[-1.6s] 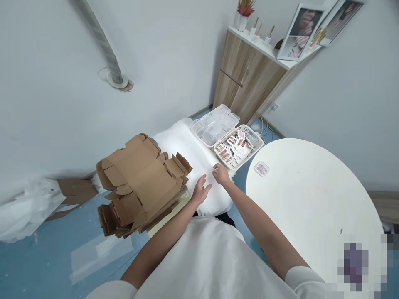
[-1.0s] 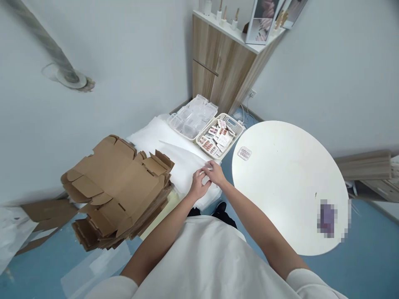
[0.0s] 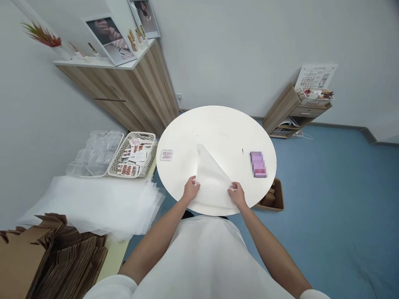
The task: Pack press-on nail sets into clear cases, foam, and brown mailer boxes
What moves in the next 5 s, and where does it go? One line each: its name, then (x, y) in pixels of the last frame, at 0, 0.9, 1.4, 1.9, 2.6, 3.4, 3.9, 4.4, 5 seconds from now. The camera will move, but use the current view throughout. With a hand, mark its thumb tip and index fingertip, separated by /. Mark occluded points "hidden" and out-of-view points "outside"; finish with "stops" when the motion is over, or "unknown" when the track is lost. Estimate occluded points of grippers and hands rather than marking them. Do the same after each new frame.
white foam sheet: (211, 179) (216, 174) stops
clear case of press-on nails: (166, 154) (166, 154) (166, 154) (166, 154) (183, 160) (215, 189) (214, 193) (213, 193) (212, 196)
left hand: (199, 185)/(195, 177) (207, 191)/(206, 180) (195, 180)/(193, 170) (161, 159)/(159, 156) (174, 163)/(177, 161) (208, 191)/(210, 190) (208, 201)/(211, 192) (207, 206)/(212, 192) (207, 201)/(212, 197)
right hand: (230, 189)/(232, 183) (224, 190)/(224, 181) (215, 183)/(215, 174) (169, 162)/(174, 158) (184, 167)/(188, 160) (223, 197)/(219, 192) (217, 207)/(216, 194) (217, 200)/(214, 194) (215, 204)/(214, 196)

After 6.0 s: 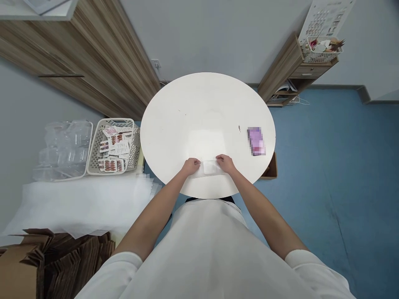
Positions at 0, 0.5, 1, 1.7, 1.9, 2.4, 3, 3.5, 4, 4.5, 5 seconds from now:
white foam sheet: (207, 154) (208, 154) (206, 164) (206, 159) (206, 160) (207, 159) (205, 161) (206, 160) (197, 164) (199, 164) (202, 162)
left hand: (199, 166)/(201, 165) (205, 173)/(209, 164) (203, 186)/(206, 177) (193, 165)/(195, 163) (192, 164)/(193, 162) (204, 176)/(209, 166) (204, 183)/(209, 170) (201, 186)/(206, 175) (188, 174)/(180, 169) (190, 176)/(189, 177) (201, 178)/(205, 175)
right hand: (220, 161)/(216, 159) (213, 176)/(211, 169) (210, 185)/(208, 179) (213, 163)/(211, 160) (213, 161)/(211, 158) (220, 169)/(229, 161) (211, 172)/(211, 171) (209, 176)/(213, 165) (203, 179)/(204, 167) (203, 180)/(204, 167) (206, 176)/(204, 168)

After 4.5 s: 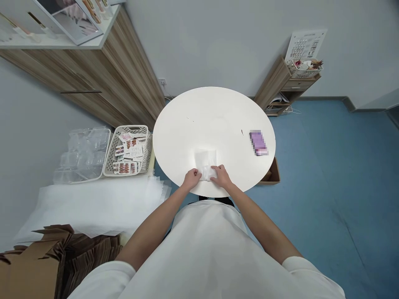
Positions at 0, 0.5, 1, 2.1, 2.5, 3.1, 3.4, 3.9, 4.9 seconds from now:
white foam sheet: (206, 166) (209, 164) (209, 165) (210, 169) (212, 168) (211, 168) (211, 168) (187, 156) (162, 142)
left hand: (200, 175)/(199, 176) (211, 176)/(213, 174) (205, 176)/(209, 169) (206, 177)/(208, 173) (206, 170)/(205, 169) (205, 169)/(201, 169) (205, 172)/(203, 168) (183, 163)/(180, 158) (161, 154)/(157, 144)
right hand: (211, 179)/(212, 167) (214, 175)/(212, 167) (215, 174)/(213, 168) (214, 175)/(214, 178) (217, 168)/(219, 164) (219, 178)/(218, 168) (219, 175)/(218, 169) (191, 162)/(192, 154) (165, 148)/(170, 140)

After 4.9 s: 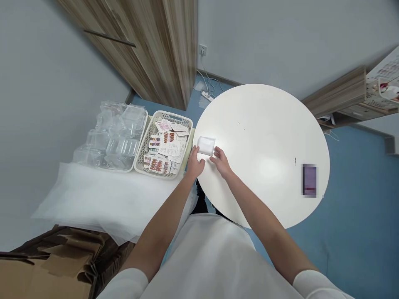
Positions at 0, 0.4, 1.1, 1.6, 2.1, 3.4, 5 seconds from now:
brown cardboard mailer box: (41, 276) (41, 276) (41, 276) (41, 276) (45, 287) outside (260, 183)
left hand: (201, 160)/(199, 147) (204, 168)/(198, 156) (210, 238)/(203, 222) outside outside outside (239, 199)/(239, 186)
right hand: (211, 158)/(215, 147) (220, 172)/(225, 160) (220, 216)/(215, 210) (147, 274)/(140, 268) (71, 286)/(55, 278) outside/(23, 295) (291, 203)/(282, 202)

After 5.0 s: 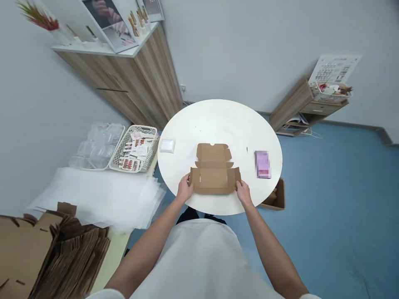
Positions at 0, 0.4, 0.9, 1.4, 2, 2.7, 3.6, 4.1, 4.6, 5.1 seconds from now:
brown cardboard mailer box: (214, 170) (215, 166) (214, 166) (214, 166) (214, 168) (210, 169) (207, 169) (206, 172) stops
left hand: (192, 183)/(192, 173) (194, 177)/(185, 167) (200, 190)/(205, 187) (201, 186)/(207, 177) (205, 187)/(210, 166) (191, 187)/(187, 174) (196, 180)/(191, 174) (190, 182)/(191, 178) (197, 199)/(196, 171) (198, 197)/(196, 170)
right hand: (238, 182)/(234, 185) (237, 186)/(238, 180) (233, 167)/(236, 160) (231, 161)/(228, 157) (229, 170)/(230, 163) (217, 191)/(217, 169) (210, 195)/(212, 170) (210, 201)/(209, 174) (210, 200)/(209, 174) (225, 190)/(231, 180)

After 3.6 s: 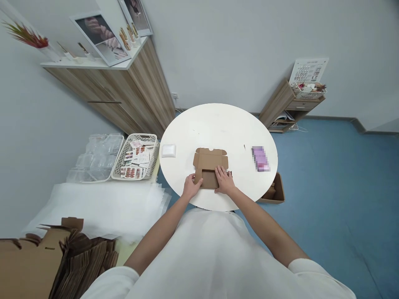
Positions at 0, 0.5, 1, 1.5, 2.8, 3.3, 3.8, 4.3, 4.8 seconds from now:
brown cardboard mailer box: (210, 169) (209, 172) (208, 172) (210, 172) (215, 169) (224, 159) (224, 155) stops
left hand: (201, 180)/(195, 175) (195, 183)/(196, 179) (204, 197)/(200, 171) (205, 196)/(200, 170) (206, 187)/(202, 178) (215, 179)/(208, 169) (212, 184)/(206, 173) (177, 167)/(171, 162) (164, 153)/(162, 150)
right hand: (215, 193)/(215, 169) (216, 198)/(213, 172) (217, 198)/(212, 172) (229, 186)/(234, 176) (225, 181)/(229, 179) (237, 170)/(235, 169) (241, 171)/(239, 168) (198, 168)/(198, 162) (174, 153)/(176, 150)

